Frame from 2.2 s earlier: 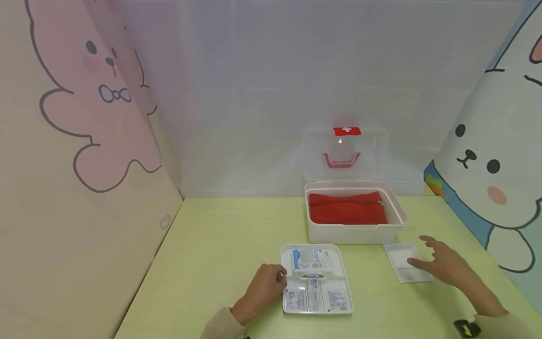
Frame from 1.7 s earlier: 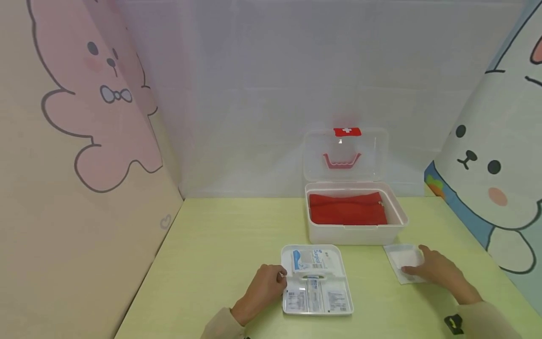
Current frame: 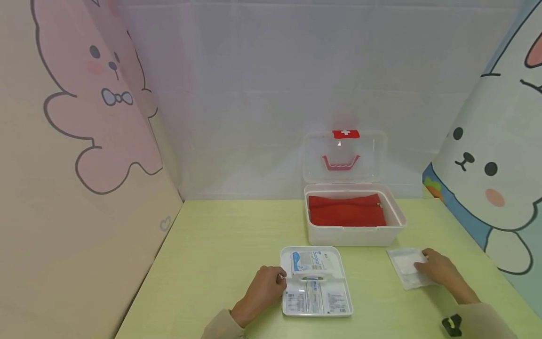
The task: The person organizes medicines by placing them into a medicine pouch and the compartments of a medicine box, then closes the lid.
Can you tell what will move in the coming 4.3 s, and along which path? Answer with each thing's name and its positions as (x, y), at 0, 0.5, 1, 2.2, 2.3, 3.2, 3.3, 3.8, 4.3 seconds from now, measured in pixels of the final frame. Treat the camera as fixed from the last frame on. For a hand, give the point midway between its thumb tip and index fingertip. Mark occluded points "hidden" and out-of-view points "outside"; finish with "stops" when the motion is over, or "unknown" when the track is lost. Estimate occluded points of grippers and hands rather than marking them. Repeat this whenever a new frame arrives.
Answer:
white surgical dressing packet: (411, 267) (418, 267) (430, 254) (364, 235) (357, 237) (317, 260) (314, 262) (310, 264) (309, 261)
right hand: (421, 260) (430, 252) (444, 236) (375, 228) (365, 231) (320, 255) (319, 259) (313, 269) (310, 271)

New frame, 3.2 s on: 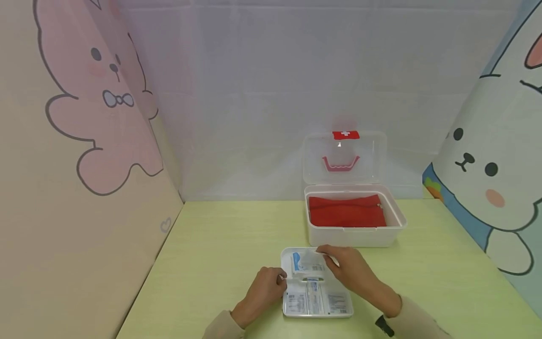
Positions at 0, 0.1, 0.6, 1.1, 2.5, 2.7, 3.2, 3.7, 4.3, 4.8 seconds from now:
white surgical dressing packet: (318, 261) (314, 263) (310, 265) (309, 262) (312, 261) (312, 261) (313, 260) (310, 260) (304, 268) (301, 275)
left hand: (284, 281) (284, 281) (284, 281) (284, 281) (284, 281) (284, 281) (285, 280) (288, 287) (300, 311) (315, 325)
right hand: (320, 256) (319, 260) (314, 270) (311, 271) (346, 277) (348, 285) (348, 285) (348, 277) (342, 266) (329, 260)

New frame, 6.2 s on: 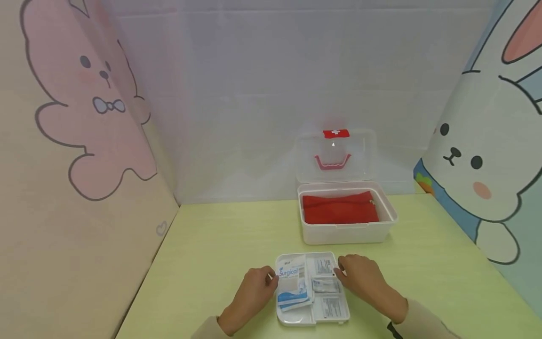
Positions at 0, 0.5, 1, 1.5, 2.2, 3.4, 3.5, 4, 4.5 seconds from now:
white surgical dressing packet: (292, 282) (292, 282) (292, 280) (294, 275) (307, 229) (319, 188) (318, 190) (315, 193) (315, 196)
white compartment tray: (312, 287) (312, 287) (312, 287) (315, 278) (329, 231) (334, 191) (333, 193) (330, 197) (330, 199)
left hand: (277, 280) (278, 290) (276, 290) (275, 282) (286, 236) (302, 195) (301, 196) (298, 200) (298, 202)
right hand: (339, 273) (339, 281) (343, 284) (348, 273) (364, 227) (363, 190) (362, 190) (356, 194) (354, 194)

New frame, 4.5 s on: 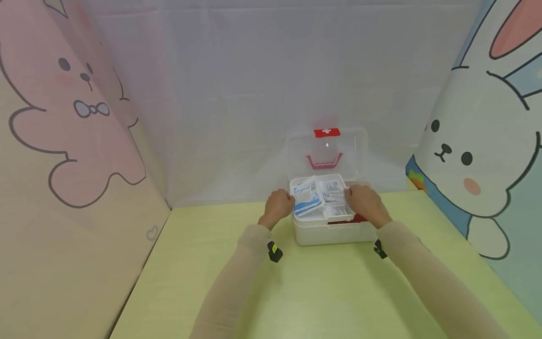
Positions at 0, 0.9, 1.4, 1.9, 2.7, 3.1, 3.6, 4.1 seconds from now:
left hand: (289, 203) (291, 204) (292, 207) (292, 205) (286, 196) (283, 194) (292, 199) unknown
right hand: (346, 193) (348, 197) (346, 200) (346, 198) (358, 189) (378, 183) (375, 190) (372, 193)

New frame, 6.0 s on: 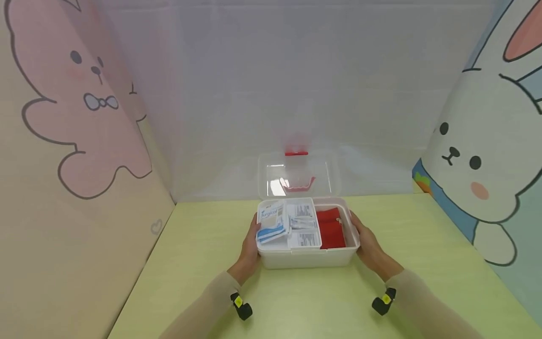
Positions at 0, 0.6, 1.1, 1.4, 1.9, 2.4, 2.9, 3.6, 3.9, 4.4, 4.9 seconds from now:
white surgical dressing packet: (272, 221) (269, 231) (269, 240) stops
white compartment tray: (288, 224) (286, 234) (287, 245) stops
white first aid box with clear lid: (307, 234) (306, 243) (308, 252) stops
left hand: (256, 218) (254, 226) (253, 235) (254, 236) (247, 223) (247, 208) (256, 205) (257, 200) (257, 194) (255, 190) (252, 184)
right hand: (350, 212) (351, 221) (354, 230) (354, 230) (353, 219) (350, 202) (338, 203) (339, 198) (340, 193) (341, 188) (346, 186)

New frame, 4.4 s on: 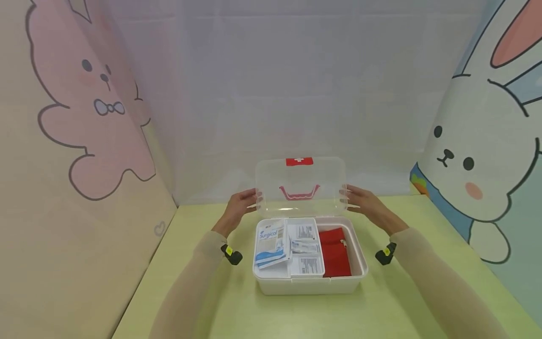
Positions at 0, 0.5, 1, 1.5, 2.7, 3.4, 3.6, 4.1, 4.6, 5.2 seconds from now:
left hand: (258, 193) (255, 187) (253, 188) (254, 195) (255, 211) (255, 223) (255, 229) (257, 240) (258, 249) (260, 249)
right hand: (342, 191) (347, 189) (350, 190) (354, 197) (336, 235) (327, 250) (326, 257) (327, 275) (325, 288) (325, 285)

